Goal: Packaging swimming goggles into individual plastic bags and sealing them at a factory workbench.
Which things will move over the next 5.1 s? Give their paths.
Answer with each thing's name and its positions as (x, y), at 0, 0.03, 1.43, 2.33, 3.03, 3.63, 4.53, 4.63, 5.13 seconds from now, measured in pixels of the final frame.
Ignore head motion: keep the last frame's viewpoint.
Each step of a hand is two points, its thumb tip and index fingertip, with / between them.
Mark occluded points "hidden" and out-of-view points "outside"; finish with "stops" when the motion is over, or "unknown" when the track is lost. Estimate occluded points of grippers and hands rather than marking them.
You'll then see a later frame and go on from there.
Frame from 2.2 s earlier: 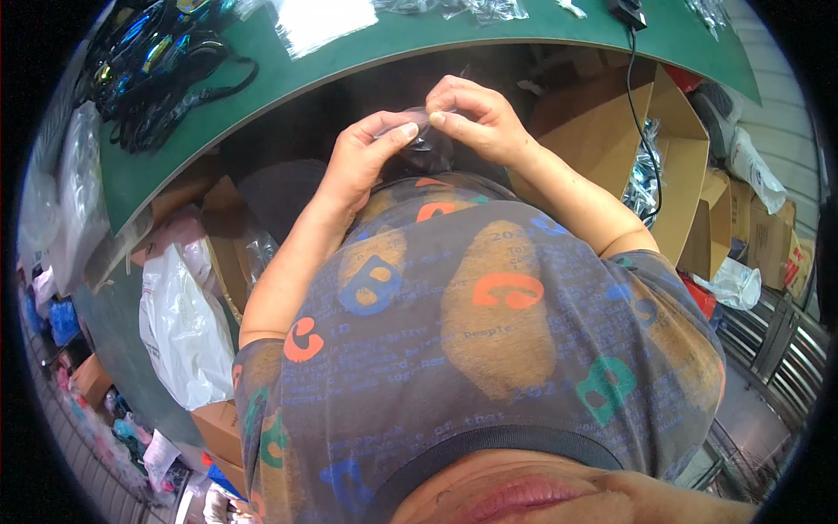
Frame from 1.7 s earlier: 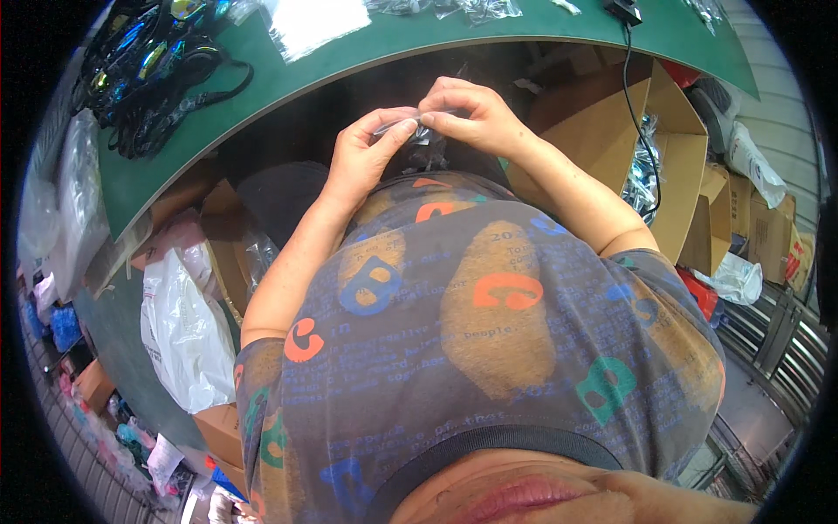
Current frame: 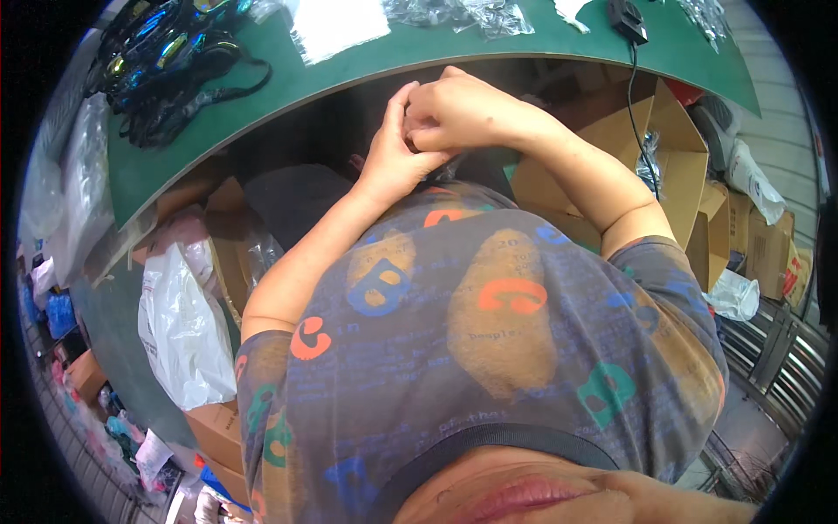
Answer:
black swimming goggles with mirrored lenses: hidden hidden hidden hidden outside (277, 81) (347, 144) (342, 145) (335, 138)
left hand: (449, 146)/(413, 84) (449, 145)/(412, 82) (412, 179)/(408, 172) (334, 53)/(330, 54) (326, 41)/(334, 42) (250, 56)/(268, 36) (355, 133)/(378, 135) (348, 135)/(371, 135) (337, 126)/(358, 124)
right hand: (423, 135)/(422, 130) (420, 135)/(419, 130) (486, 170)/(477, 155) outside unknown

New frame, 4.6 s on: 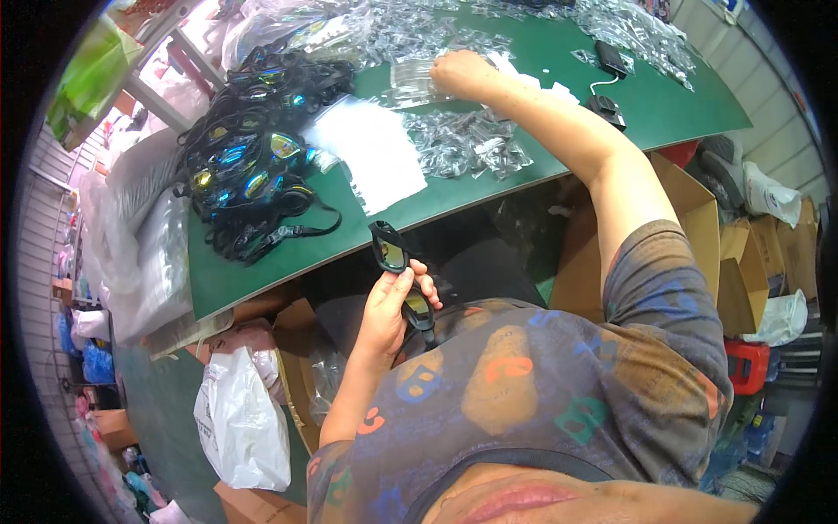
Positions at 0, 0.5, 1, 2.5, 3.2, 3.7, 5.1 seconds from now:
black swimming goggles with mirrored lenses: (402, 278) (396, 272) (391, 266) (441, 266) (441, 279) (436, 277) (436, 286)
clear plastic goggle insert: (419, 79) (412, 90) (384, 255) (440, 256) (439, 263) (434, 260) hidden
small clear accessory packet: hidden hidden hidden (512, 152) (444, 273) (436, 272) hidden
white paper strip: hidden hidden hidden hidden hidden (529, 102) (447, 273)
left hand: (406, 269)/(423, 269) (397, 263)/(412, 260) (399, 260)/(396, 242) (446, 266)/(454, 258) (442, 276)/(453, 265) (438, 274)/(450, 261) (441, 267)/(448, 264)
right hand: (446, 83)/(446, 79) (428, 87)/(433, 85) (411, 270)/(421, 266) (504, 158)/(513, 149) (462, 292)/(461, 285) (530, 111)/(538, 107) (438, 238)/(427, 228)

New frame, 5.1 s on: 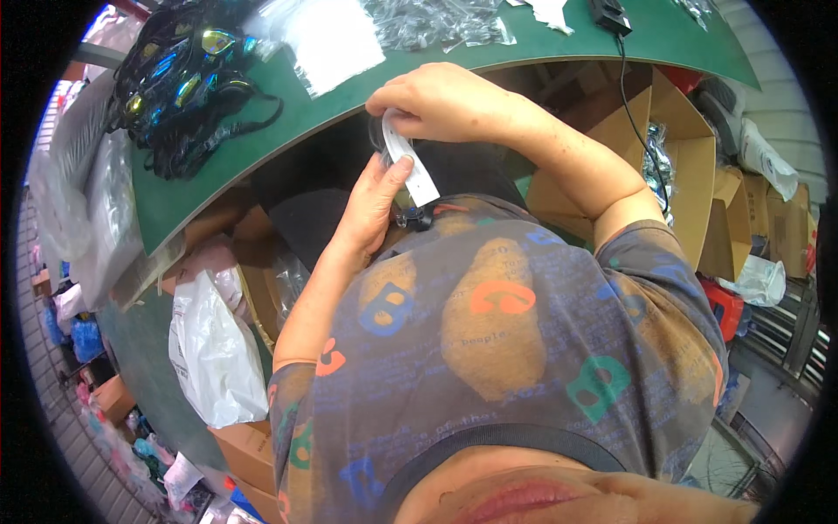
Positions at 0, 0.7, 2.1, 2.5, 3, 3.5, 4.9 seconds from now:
black swimming goggles with mirrored lenses: (397, 177) (280, 193) (327, 173) (338, 172) (347, 228) (375, 239) (387, 151)
white paper strip: (410, 161) (277, 177) (343, 169) (348, 175) (323, 235) (350, 239) hidden
left hand: (402, 153)/(412, 151) (285, 178)/(309, 138) (343, 174)/(352, 143) (336, 168)/(363, 144) (324, 194)/(370, 185) (369, 197)/(412, 209) (392, 147)/(396, 132)
right hand: (399, 119)/(385, 109) (390, 163)/(365, 164) (299, 97)/(296, 75) (305, 101)/(283, 79) (384, 175)/(346, 183) (399, 206)/(388, 193) (404, 185)/(389, 170)

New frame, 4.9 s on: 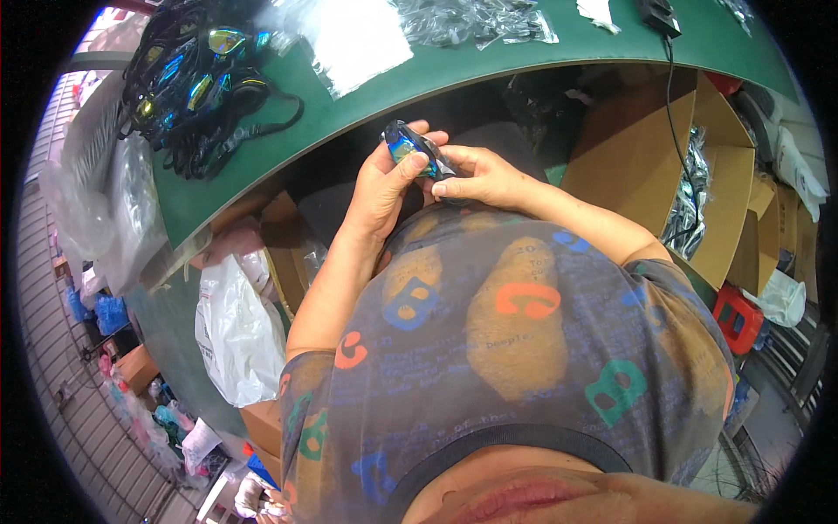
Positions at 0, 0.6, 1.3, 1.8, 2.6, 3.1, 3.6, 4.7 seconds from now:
black swimming goggles with mirrored lenses: (416, 153) (436, 137) (459, 141) (418, 145) (434, 136) (431, 189) (432, 166) (427, 158)
clear zip bag: hidden hidden (386, 134) (427, 197) (427, 182) (432, 164) (420, 140) (423, 149)
left hand: (422, 153)/(426, 132) (392, 124)/(369, 85) (373, 166)/(368, 150) (420, 189)/(412, 187) (413, 186)/(399, 177) (403, 175)/(406, 162) (408, 184)/(408, 174) (433, 192)/(432, 187)
right hand: (434, 191)/(419, 171) (446, 174)/(433, 154) (472, 185)/(458, 158) (430, 187)/(424, 154) (444, 175)/(434, 141) (456, 221)/(442, 171) (440, 184)/(441, 165) (447, 199)/(428, 173)

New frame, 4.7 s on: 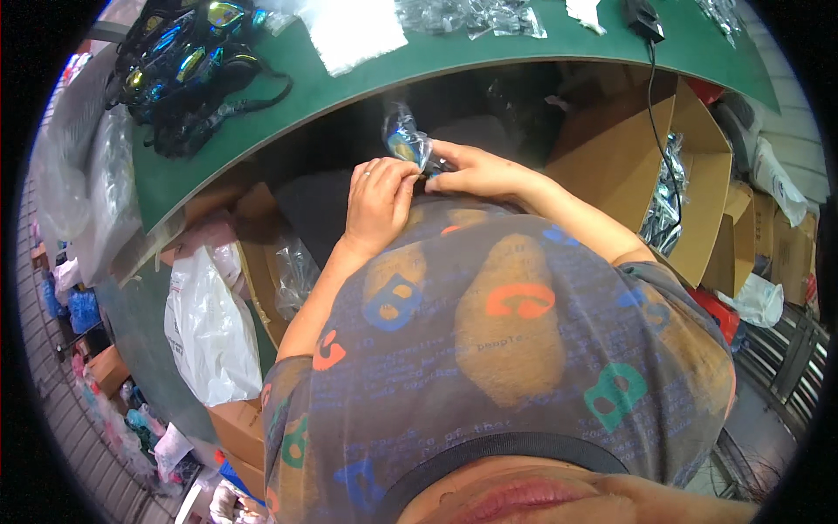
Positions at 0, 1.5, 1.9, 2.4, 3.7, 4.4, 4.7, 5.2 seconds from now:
black swimming goggles with mirrored lenses: (410, 144) (412, 150) (396, 145) (405, 140) (405, 144) (420, 193) (424, 189) (436, 183)
clear zip bag: (406, 135) (406, 141) (392, 141) (404, 137) (407, 151) (417, 195) (422, 191) (435, 186)
left hand: (414, 178)/(414, 173) (399, 163)/(397, 161) (400, 166)/(397, 164) (413, 167)/(403, 163) (389, 178)/(389, 174) (423, 218)/(414, 189) (396, 173)/(395, 169) (417, 189)/(414, 175)
right hand: (428, 186)/(409, 161) (420, 161)/(419, 148) (400, 145)/(407, 141) (417, 155)/(426, 151) (434, 169)/(438, 158) (416, 143)/(409, 179) (423, 144)/(414, 178) (424, 139)/(414, 174)

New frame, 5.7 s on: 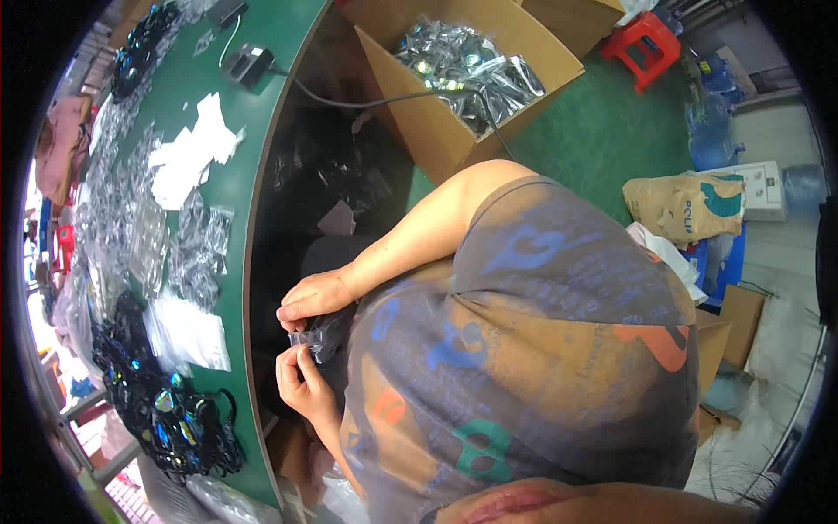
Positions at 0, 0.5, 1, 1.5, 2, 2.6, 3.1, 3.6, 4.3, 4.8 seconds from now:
black swimming goggles with mirrored lenses: (327, 335) (315, 325) (317, 325) (320, 321) (315, 318) (318, 314) (318, 313) (319, 313) (314, 329) (317, 324)
clear zip bag: (319, 338) (309, 325) (309, 325) (313, 318) (306, 313) (310, 310) (311, 310) (313, 310) (309, 330) (311, 325)
left hand: (302, 349)/(305, 352) (291, 329)/(294, 334) (307, 341)/(303, 340) (300, 331)/(301, 325) (295, 326)/(294, 322) (296, 322)/(294, 320) (299, 320)/(296, 321) (301, 320)/(298, 320) (321, 341)/(268, 320) (322, 325)/(268, 309)
right hand: (279, 317)/(294, 335) (292, 315)/(287, 311) (295, 308)/(296, 311) (299, 302)/(298, 301) (273, 276)/(274, 277) (292, 287)/(297, 288) (293, 291)/(298, 293) (297, 304)/(297, 303) (301, 314)/(306, 317) (304, 317)/(300, 312)

